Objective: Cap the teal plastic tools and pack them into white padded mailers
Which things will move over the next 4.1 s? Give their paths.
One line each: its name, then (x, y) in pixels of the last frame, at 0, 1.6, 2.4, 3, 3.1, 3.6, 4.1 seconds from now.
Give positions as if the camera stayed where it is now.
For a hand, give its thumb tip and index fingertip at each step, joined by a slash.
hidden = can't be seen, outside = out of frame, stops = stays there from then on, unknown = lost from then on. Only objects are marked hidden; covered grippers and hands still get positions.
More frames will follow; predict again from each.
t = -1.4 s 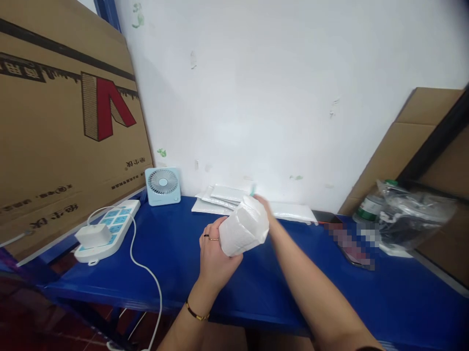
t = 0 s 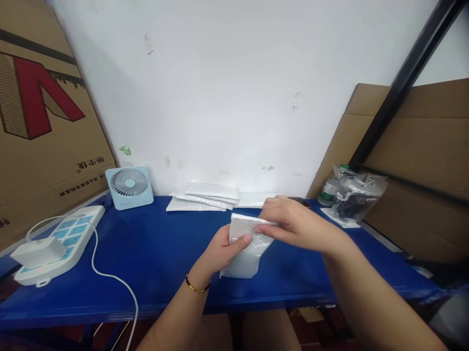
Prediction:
white padded mailer: (246, 247) (268, 194) stops
white padded mailer: hidden hidden (226, 216) (215, 195) (213, 190) (179, 213) (181, 229)
pile of teal plastic tools: hidden hidden (262, 232) (253, 241) (249, 239) (241, 238) (251, 240)
left hand: (251, 237)/(256, 229) (233, 247)/(227, 227) (220, 200)/(211, 193) (222, 182)/(210, 166) (220, 178)/(208, 160) (214, 213)/(208, 189) (234, 232)/(230, 229)
right hand: (258, 230)/(263, 236) (236, 190)/(235, 191) (255, 256)/(255, 220) unknown

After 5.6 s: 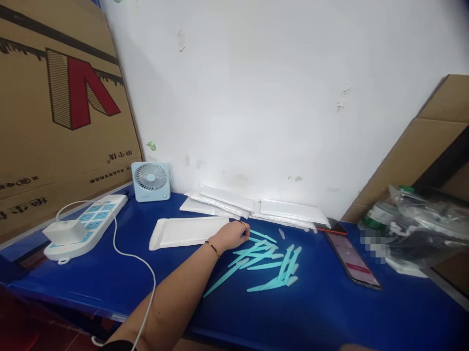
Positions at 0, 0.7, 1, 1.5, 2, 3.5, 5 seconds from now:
pile of teal plastic tools: (262, 257) (262, 257) (262, 257) (262, 257) (262, 257) (262, 257) (266, 245)
left hand: (248, 236)/(249, 237) (249, 233)/(252, 233) (253, 226)/(254, 229) (254, 231)/(253, 234) (247, 231)/(248, 229) (257, 238)/(253, 237) (264, 242)/(261, 243)

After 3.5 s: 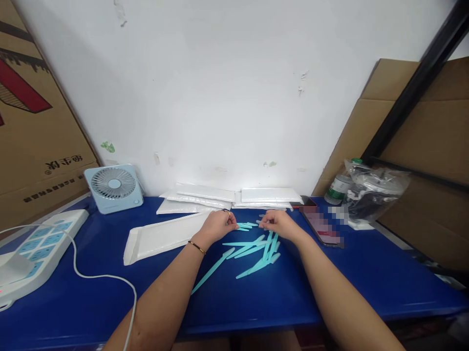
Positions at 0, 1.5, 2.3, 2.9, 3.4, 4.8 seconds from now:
pile of teal plastic tools: (251, 247) (248, 233) (242, 226) (237, 225) (237, 225) (241, 230)
teal plastic tool: (211, 272) (211, 272) (211, 272) (203, 265) (242, 237) hidden
left hand: (239, 228)/(235, 228) (245, 231)/(243, 232) (235, 222)/(231, 221) (216, 255)/(209, 246) (232, 238)/(232, 242) (255, 241)/(252, 233)
right hand: (258, 225)/(262, 228) (260, 241)/(261, 237) (267, 219)/(268, 218) (263, 221)/(260, 222) (249, 241)/(247, 238) (277, 235)/(269, 228)

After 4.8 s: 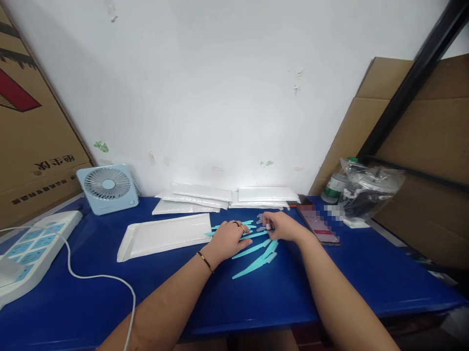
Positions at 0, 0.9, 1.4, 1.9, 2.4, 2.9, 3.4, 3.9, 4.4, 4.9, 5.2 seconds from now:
teal plastic tool: (254, 267) (254, 267) (254, 267) (254, 267) (254, 267) (254, 267) (254, 267) (254, 267) (251, 264) (239, 241) (241, 228)
teal plastic tool: (250, 251) (250, 251) (250, 251) (250, 251) (247, 237) hidden hidden hidden hidden hidden hidden
teal plastic tool: hidden hidden (263, 257) (263, 257) (263, 257) (263, 257) (248, 237) (238, 233) hidden hidden hidden
left hand: (252, 241)/(249, 233) (233, 232)/(238, 220) (246, 233)/(241, 237) (232, 225)/(235, 222) (242, 228)/(243, 220) (235, 232)/(237, 220) (240, 221)/(244, 219) (232, 227)/(232, 234) (238, 238)/(238, 226) (249, 241)/(243, 245) (239, 235)/(235, 237)
right hand: (274, 234)/(266, 227) (289, 237)/(280, 233) (260, 229)/(259, 228) (267, 223)/(267, 221) (261, 241)/(260, 238) (272, 227)/(270, 222) (266, 243)/(265, 239) (267, 227)/(266, 227) (274, 262)/(269, 255) (259, 232)/(261, 233) (270, 224)/(271, 225)

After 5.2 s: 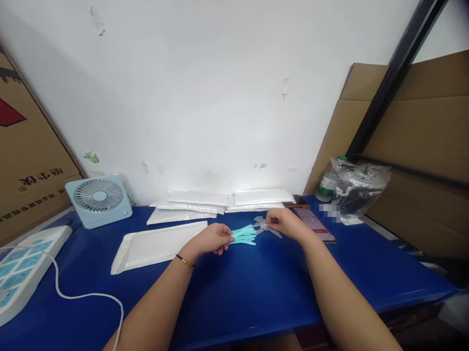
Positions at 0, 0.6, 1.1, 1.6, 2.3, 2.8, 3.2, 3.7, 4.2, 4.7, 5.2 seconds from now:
teal plastic tool: hidden (235, 227) (235, 228) (237, 229) (243, 260) stops
teal plastic tool: hidden hidden hidden hidden hidden (241, 231) (241, 231) (240, 231) (248, 258) stops
clear plastic cap: hidden (259, 223) (259, 220) (251, 226) (258, 265) stops
left hand: (237, 241)/(233, 242) (232, 227)/(232, 233) (231, 227)/(231, 232) (233, 228)/(232, 234) (232, 240)/(233, 238) (232, 233)/(232, 236) (231, 233)/(231, 234) (232, 233)/(232, 235) (244, 247)/(242, 249) (242, 239)/(241, 240) (242, 231)/(239, 232)
right hand: (268, 227)/(268, 228) (266, 231)/(261, 228) (261, 225)/(261, 226) (255, 226)/(254, 228) (274, 238)/(273, 234) (268, 236)/(263, 236) (267, 237)/(262, 236) (264, 237)/(260, 237) (271, 235)/(270, 237) (268, 225)/(268, 221) (258, 212)/(259, 213)

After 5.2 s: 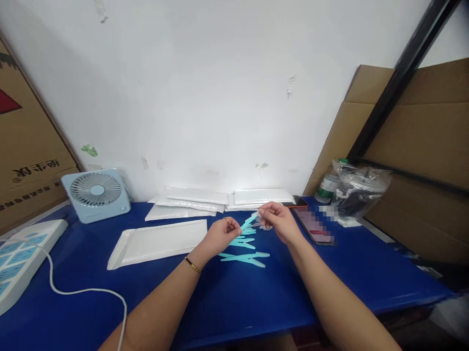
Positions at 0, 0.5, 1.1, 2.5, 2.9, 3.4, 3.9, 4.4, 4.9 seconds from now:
left hand: (242, 229)/(239, 231) (239, 245)/(239, 242) (234, 245)/(234, 243) (234, 240)/(236, 238) (235, 239)/(236, 240) (244, 242)/(240, 245) (242, 252)/(247, 254) (232, 236)/(232, 234) (229, 231)/(230, 232)
right hand: (259, 211)/(260, 212) (274, 225)/(274, 224) (269, 237)/(268, 234) (261, 241)/(261, 241) (265, 242)/(262, 241) (266, 237)/(260, 239) (262, 247)/(261, 248) (265, 227)/(264, 225) (262, 229)/(263, 231)

